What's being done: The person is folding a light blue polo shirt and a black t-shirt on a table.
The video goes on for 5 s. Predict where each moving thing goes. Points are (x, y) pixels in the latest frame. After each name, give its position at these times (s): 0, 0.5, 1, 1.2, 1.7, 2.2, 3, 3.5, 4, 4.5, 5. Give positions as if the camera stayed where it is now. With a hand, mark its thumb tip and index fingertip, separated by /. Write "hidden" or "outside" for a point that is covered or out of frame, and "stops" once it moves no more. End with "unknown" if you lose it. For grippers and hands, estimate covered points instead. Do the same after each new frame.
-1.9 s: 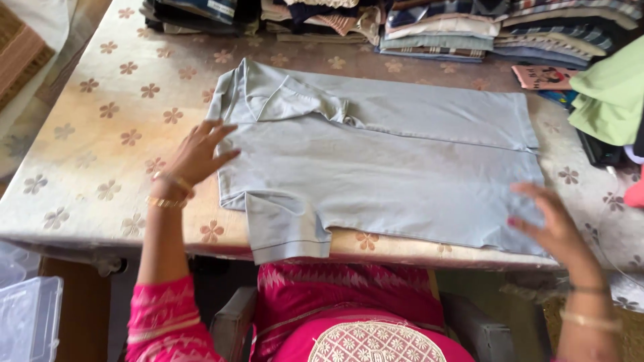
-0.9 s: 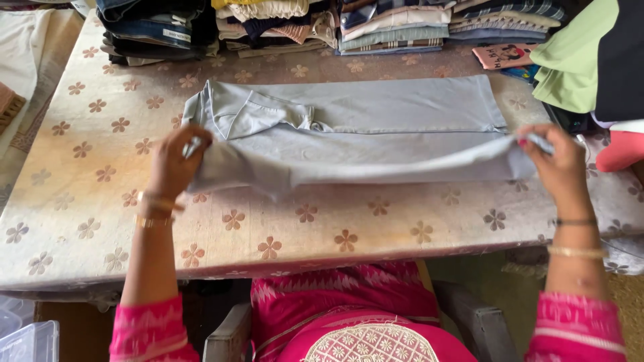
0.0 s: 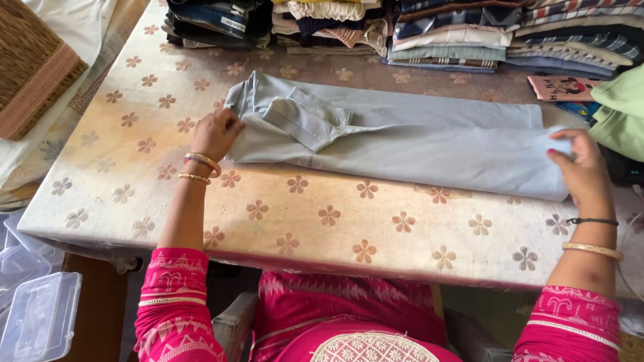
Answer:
light blue polo shirt: (392, 138) (392, 136) (391, 138) (390, 139) (388, 138) (386, 137) (380, 135) (383, 138) (381, 138) (376, 134) (372, 135)
left hand: (243, 124)/(235, 124) (243, 119)/(245, 115) (311, 155)/(319, 113) (321, 139)/(327, 119) (325, 113)/(315, 115) (296, 168)/(298, 135) (303, 136)/(313, 113) (297, 106)/(292, 101) (270, 106)/(266, 105) (266, 114)/(268, 96) (270, 116)/(270, 96)
right hand: (547, 154)/(557, 142) (533, 158)/(543, 146) (533, 159)/(549, 146) (531, 162)/(548, 146) (531, 159)/(550, 144) (536, 161)/(555, 150) (532, 152)/(548, 144) (537, 152)/(554, 134) (548, 145)/(560, 139) (420, 148)/(417, 135) (345, 137)/(338, 130)

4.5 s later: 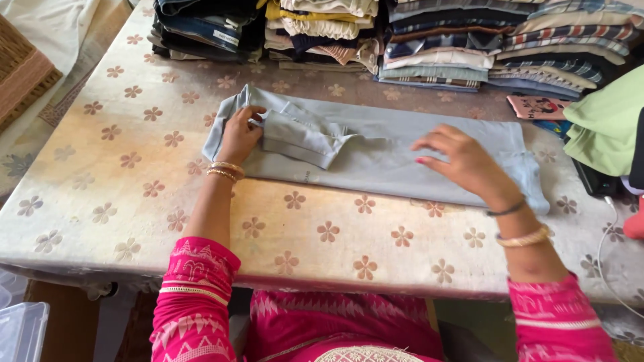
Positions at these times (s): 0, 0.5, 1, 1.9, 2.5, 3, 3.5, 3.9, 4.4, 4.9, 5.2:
light blue polo shirt: (372, 149) (368, 149) (374, 152) (381, 147) (384, 148) (383, 149) (383, 149) (383, 149) (375, 150) (373, 156) (339, 154)
left hand: (260, 128)/(263, 110) (265, 131)/(265, 111) (269, 135)/(277, 112) (279, 146)/(273, 131) (307, 145)/(301, 124) (308, 146)/(290, 116) (301, 148)/(285, 118) (303, 149)/(286, 120) (312, 147)/(299, 123) (388, 148)/(392, 138) (387, 149)/(373, 118)
right hand: (418, 163)/(415, 150) (342, 152)/(335, 145) (355, 155)/(345, 147) (350, 154)/(339, 142) (341, 152)/(339, 144) (344, 154)/(337, 130) (381, 130)/(387, 102) (505, 143)/(527, 136) (495, 147)/(523, 133) (476, 133)/(504, 90) (460, 126)/(448, 110)

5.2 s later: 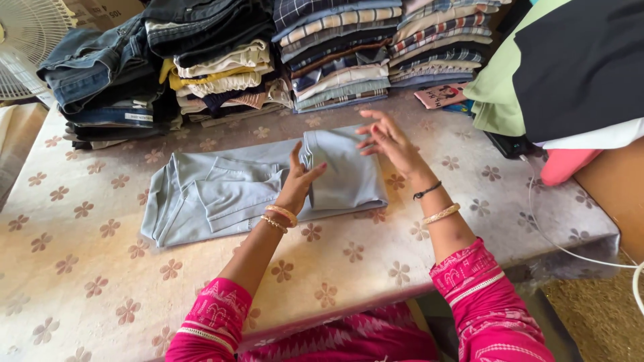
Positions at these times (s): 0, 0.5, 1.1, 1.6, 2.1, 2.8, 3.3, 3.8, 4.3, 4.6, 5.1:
light blue polo shirt: (270, 184) (270, 180) (267, 180) (267, 180) (265, 179) (256, 177) (226, 188) (220, 180) (218, 179) stops
left hand: (323, 165)/(304, 140) (310, 179)/(310, 147) (348, 191)/(337, 160) (349, 195)/(335, 164) (328, 176)/(312, 153) (301, 160)/(311, 145) (217, 175)/(205, 148) (182, 195)/(178, 167) (214, 178)/(192, 157) (170, 176)/(156, 178) (164, 182)/(157, 183)
right hand: (373, 129)/(362, 117) (366, 142)/(368, 140) (356, 155)/(360, 133) (364, 153)/(377, 135) (360, 159)/(375, 138) (330, 128)/(331, 109) (247, 140)/(245, 134) (252, 164)/(249, 145) (245, 175)/(246, 151) (246, 227)/(242, 199) (260, 206)/(255, 203)

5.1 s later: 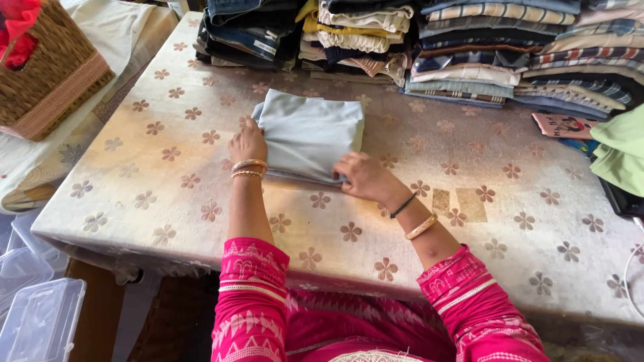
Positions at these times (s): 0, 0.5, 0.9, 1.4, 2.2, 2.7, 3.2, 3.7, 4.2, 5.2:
light blue polo shirt: (308, 137) (310, 138) (306, 143) (314, 144) (387, 180) (384, 181) (392, 190) (398, 191) (397, 189) (407, 189)
left hand: (257, 127)/(251, 126) (275, 131)/(254, 118) (329, 195)/(330, 150) (303, 185)/(305, 151) (359, 107)/(345, 95) (329, 192)/(307, 170) (344, 183)/(336, 153) (333, 134)/(329, 122) (346, 149)/(348, 131) (337, 170)/(339, 160)
right hand: (343, 179)/(340, 174) (349, 149)/(357, 151) (358, 171)/(340, 146) (352, 164)/(344, 152) (457, 147)/(468, 142) (439, 150)/(452, 130) (431, 158)/(439, 157) (468, 187)/(475, 192) (418, 148)/(425, 140) (352, 197)/(362, 182)

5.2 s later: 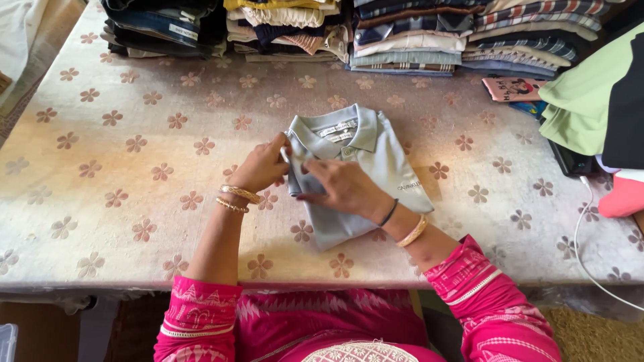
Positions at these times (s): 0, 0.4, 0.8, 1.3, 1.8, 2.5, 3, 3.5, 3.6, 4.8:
left hand: (285, 162)/(286, 151) (293, 167)/(289, 154) (305, 202)/(304, 170) (304, 193)/(302, 184) (315, 180)/(312, 175) (314, 190)/(316, 185) (294, 141)/(286, 129) (294, 133)/(294, 125) (289, 132)/(281, 126) (301, 169)/(295, 177)
right hand: (299, 193)/(309, 175) (319, 183)/(319, 174) (309, 202)/(316, 167) (326, 192)/(315, 160) (332, 168)/(331, 152) (323, 164)/(325, 147) (307, 193)/(313, 183) (317, 197)/(320, 168) (328, 179)/(331, 160) (398, 131)/(400, 129)

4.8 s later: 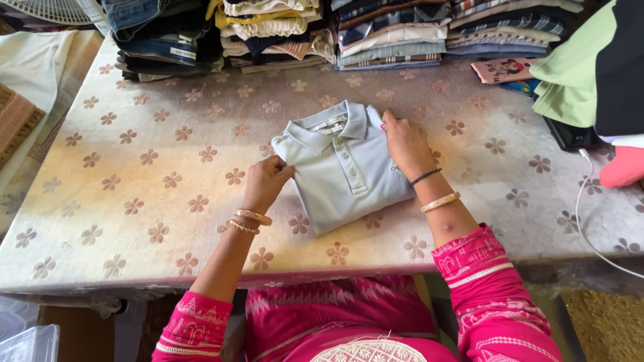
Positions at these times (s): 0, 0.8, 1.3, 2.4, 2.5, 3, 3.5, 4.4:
light blue polo shirt: (342, 166) (343, 169) (341, 167) (344, 172) (344, 172) (344, 173) (346, 168) (322, 177)
left hand: (296, 169)/(291, 176) (311, 196)/(299, 211) (301, 171)/(291, 148) (281, 132)/(275, 128) (281, 133)/(273, 128) (334, 175)/(310, 140) (291, 166)/(280, 152) (282, 151)/(269, 133)
right hand: (385, 125)/(388, 123) (384, 139)/(389, 128) (346, 161)/(356, 137) (337, 239)/(318, 227) (337, 240)/(318, 228) (368, 139)/(369, 138) (377, 142)/(391, 131) (376, 149)/(384, 149)

